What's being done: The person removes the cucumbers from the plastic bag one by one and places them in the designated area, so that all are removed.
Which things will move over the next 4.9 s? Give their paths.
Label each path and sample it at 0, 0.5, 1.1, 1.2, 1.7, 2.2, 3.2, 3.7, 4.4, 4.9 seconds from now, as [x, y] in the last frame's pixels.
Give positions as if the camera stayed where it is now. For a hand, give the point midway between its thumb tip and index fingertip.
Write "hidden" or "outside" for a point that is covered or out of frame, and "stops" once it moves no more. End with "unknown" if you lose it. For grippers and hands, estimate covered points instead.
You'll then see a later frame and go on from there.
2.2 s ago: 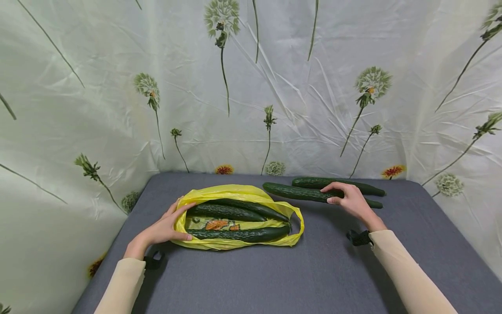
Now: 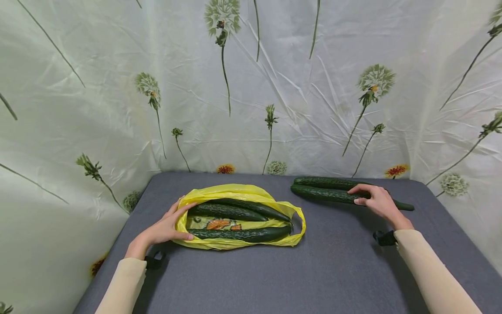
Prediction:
right hand: [351, 198] [350, 197] [350, 196] [351, 195] [350, 194] [351, 195] [347, 192] [333, 192] [308, 192] [294, 197]

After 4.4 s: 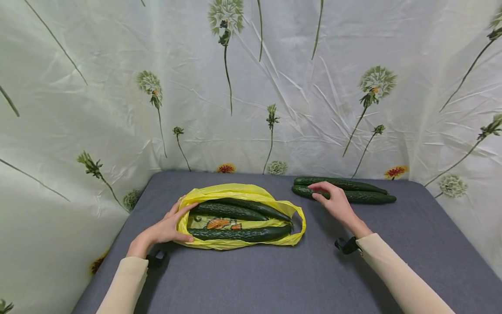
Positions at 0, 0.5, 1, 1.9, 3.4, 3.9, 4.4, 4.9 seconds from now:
right hand: [309, 192] [295, 197] [281, 203] [253, 215] [227, 236] stops

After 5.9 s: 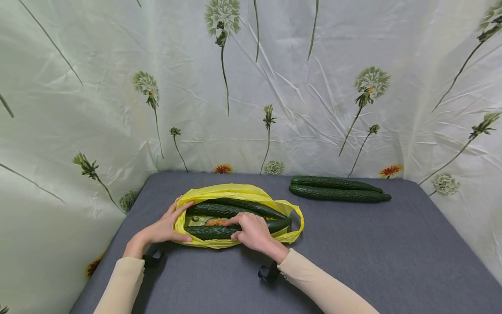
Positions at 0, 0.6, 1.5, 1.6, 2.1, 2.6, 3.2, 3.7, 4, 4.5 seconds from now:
long green cucumber: [236, 231] [239, 227] [242, 224] [243, 223] [244, 222] [236, 219] [231, 212] [223, 212] [220, 211] [244, 207]
yellow plastic bag: [231, 220] [230, 219] [234, 226] [234, 227] [237, 231] [236, 228] [237, 223] stops
right hand: [223, 232] [227, 228] [232, 224] [233, 224] [236, 224] [231, 219] [226, 212] [219, 211] [217, 210] [240, 207]

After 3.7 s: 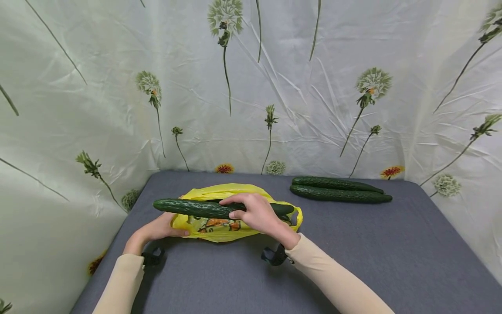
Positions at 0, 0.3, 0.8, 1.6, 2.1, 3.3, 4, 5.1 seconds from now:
long green cucumber: [224, 211] [222, 210] [245, 207] [276, 210] [288, 209] [313, 209] [330, 209] [344, 208]
right hand: [221, 210] [219, 210] [241, 207] [273, 209] [284, 208] [310, 210] [328, 209] [341, 209]

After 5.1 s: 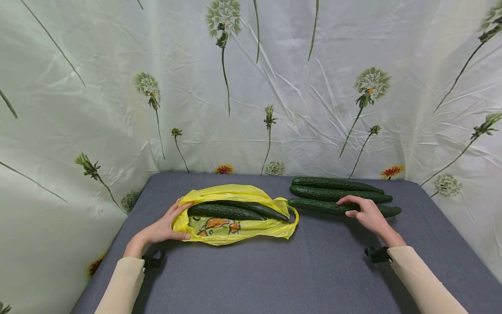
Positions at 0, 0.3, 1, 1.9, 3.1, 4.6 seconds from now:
right hand: [341, 209] [343, 208] [348, 208] [349, 206] [347, 205] [324, 203]

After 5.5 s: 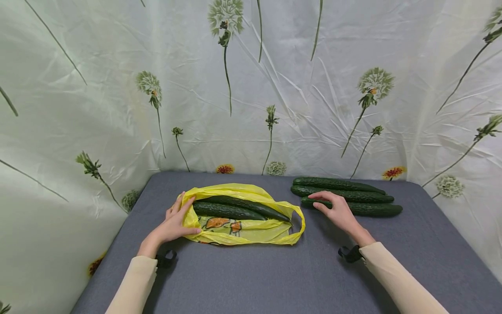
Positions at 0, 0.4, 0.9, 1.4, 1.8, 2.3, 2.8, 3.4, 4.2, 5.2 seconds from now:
right hand: [310, 202] [296, 201] [279, 202] [264, 203] [253, 206] [238, 209] [231, 211] [226, 214] [226, 216] [227, 211]

